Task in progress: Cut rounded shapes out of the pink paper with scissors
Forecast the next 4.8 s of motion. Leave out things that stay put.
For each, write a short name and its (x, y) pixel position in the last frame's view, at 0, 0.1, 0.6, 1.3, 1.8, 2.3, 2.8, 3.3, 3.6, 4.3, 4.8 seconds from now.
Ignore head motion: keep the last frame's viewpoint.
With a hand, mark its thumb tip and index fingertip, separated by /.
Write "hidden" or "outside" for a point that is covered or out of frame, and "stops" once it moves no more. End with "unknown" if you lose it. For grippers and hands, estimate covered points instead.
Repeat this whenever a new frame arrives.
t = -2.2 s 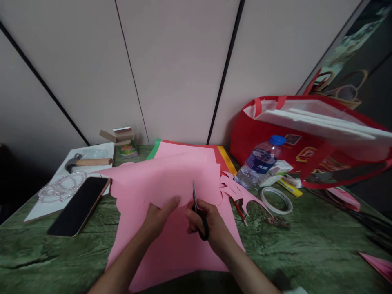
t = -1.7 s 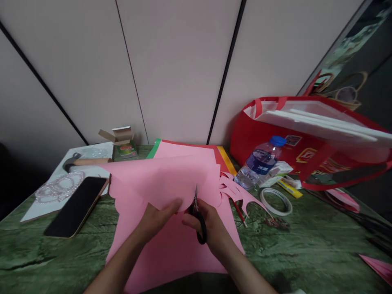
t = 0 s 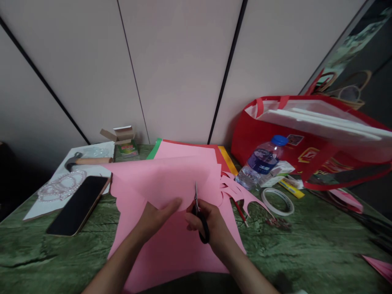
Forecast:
pink paper piece with a rounded edge: (173, 180) (173, 180) (174, 180) (174, 180) (175, 179) (175, 179) (175, 177) (179, 180) stops
left hand: (177, 198)/(176, 191) (177, 198)/(176, 191) (176, 195)/(173, 184) (174, 194)/(173, 187) (173, 192)/(171, 187) (173, 191)/(171, 187) (171, 189)/(172, 184) (181, 200)/(182, 193) (180, 199)/(178, 187) (180, 200)/(181, 197) (179, 199)/(180, 194)
right hand: (183, 215)/(189, 215) (182, 215)/(189, 215) (184, 213)/(190, 217) (184, 213)/(190, 217) (184, 214)/(190, 218) (183, 214)/(189, 218) (183, 215)/(188, 219) (182, 218)/(188, 206) (184, 217)/(187, 206) (183, 216)/(187, 207) (183, 213)/(188, 209)

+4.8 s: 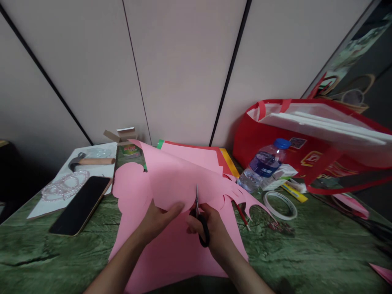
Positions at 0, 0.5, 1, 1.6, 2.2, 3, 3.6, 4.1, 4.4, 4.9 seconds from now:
pink paper piece with a rounded edge: (183, 181) (183, 181) (183, 180) (184, 178) (185, 178) (188, 184) (189, 184) (188, 181) (190, 184) (190, 184)
right hand: (185, 215)/(190, 211) (185, 217)/(190, 212) (185, 216)/(190, 212) (185, 217)/(190, 213) (185, 217)/(190, 214) (182, 222)/(185, 212) (182, 222)/(185, 212) (181, 224)/(181, 215) (182, 223)/(186, 222) (182, 222)/(187, 222)

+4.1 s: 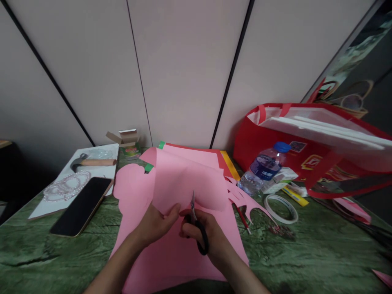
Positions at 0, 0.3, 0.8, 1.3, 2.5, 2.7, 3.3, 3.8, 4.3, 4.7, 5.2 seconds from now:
left hand: (178, 205)/(182, 198) (179, 207)/(180, 203) (179, 208)/(183, 202) (179, 209)/(184, 204) (178, 208)/(180, 202) (181, 202)/(180, 207) (183, 204)/(182, 196) (183, 205)/(182, 195) (182, 206)/(181, 200) (182, 205)/(182, 202) (181, 204)/(182, 205)
right hand: (182, 225)/(182, 216) (183, 225)/(187, 223) (183, 224)/(188, 224) (183, 224)/(188, 222) (184, 220)/(187, 220) (186, 218)/(188, 219) (182, 223)/(185, 223) stops

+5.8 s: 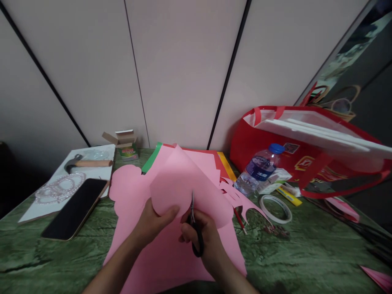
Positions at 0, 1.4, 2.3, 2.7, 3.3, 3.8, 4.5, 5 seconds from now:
pink paper piece with a rounded edge: (186, 185) (191, 188) (192, 189) (192, 188) (193, 189) (193, 189) (193, 189) (198, 191)
left hand: (177, 206)/(176, 203) (183, 208)/(183, 213) (184, 208)/(184, 217) (185, 208)/(184, 218) (184, 208)/(179, 216) (182, 207)/(176, 212) (180, 206)/(173, 211) (180, 207)/(178, 205)

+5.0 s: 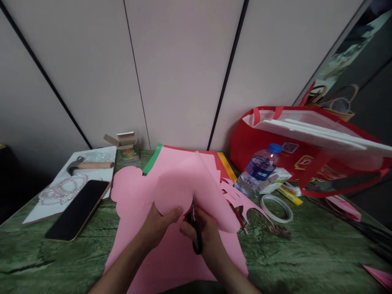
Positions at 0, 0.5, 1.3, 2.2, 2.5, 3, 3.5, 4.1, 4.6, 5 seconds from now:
pink paper piece with a rounded edge: (198, 191) (205, 197) (205, 196) (204, 198) (205, 198) (207, 201) (208, 201) (206, 200) stops
left hand: (181, 207)/(179, 205) (181, 208)/(181, 199) (180, 208)/(180, 196) (179, 209)/(180, 199) (179, 202)/(181, 201) (181, 205)/(179, 194) stops
right hand: (178, 225)/(184, 218) (180, 225)/(186, 221) (181, 224)/(185, 222) (182, 226)/(185, 226) (180, 226)/(185, 224) (180, 228)/(186, 223) (182, 227)/(190, 225) (182, 226)/(190, 225) (180, 227)/(186, 224) (180, 228)/(186, 224)

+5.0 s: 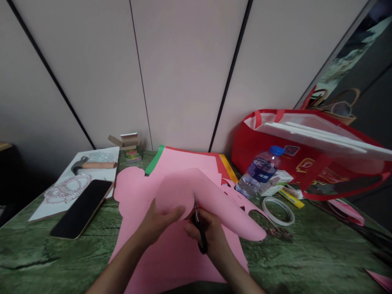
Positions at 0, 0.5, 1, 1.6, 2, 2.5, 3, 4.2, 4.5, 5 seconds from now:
pink paper piece with a rounded edge: (207, 199) (206, 199) (207, 194) (212, 188) (213, 189) (213, 189) (213, 189) (216, 192) (221, 195) (214, 199)
left hand: (183, 205)/(181, 194) (182, 205)/(180, 195) (185, 206)/(186, 206) (184, 202)/(184, 194) (185, 204)/(181, 212) (184, 204)/(177, 218) (183, 204)/(176, 218) (181, 201)/(180, 220) (181, 198)/(183, 214) (185, 204)/(183, 224)

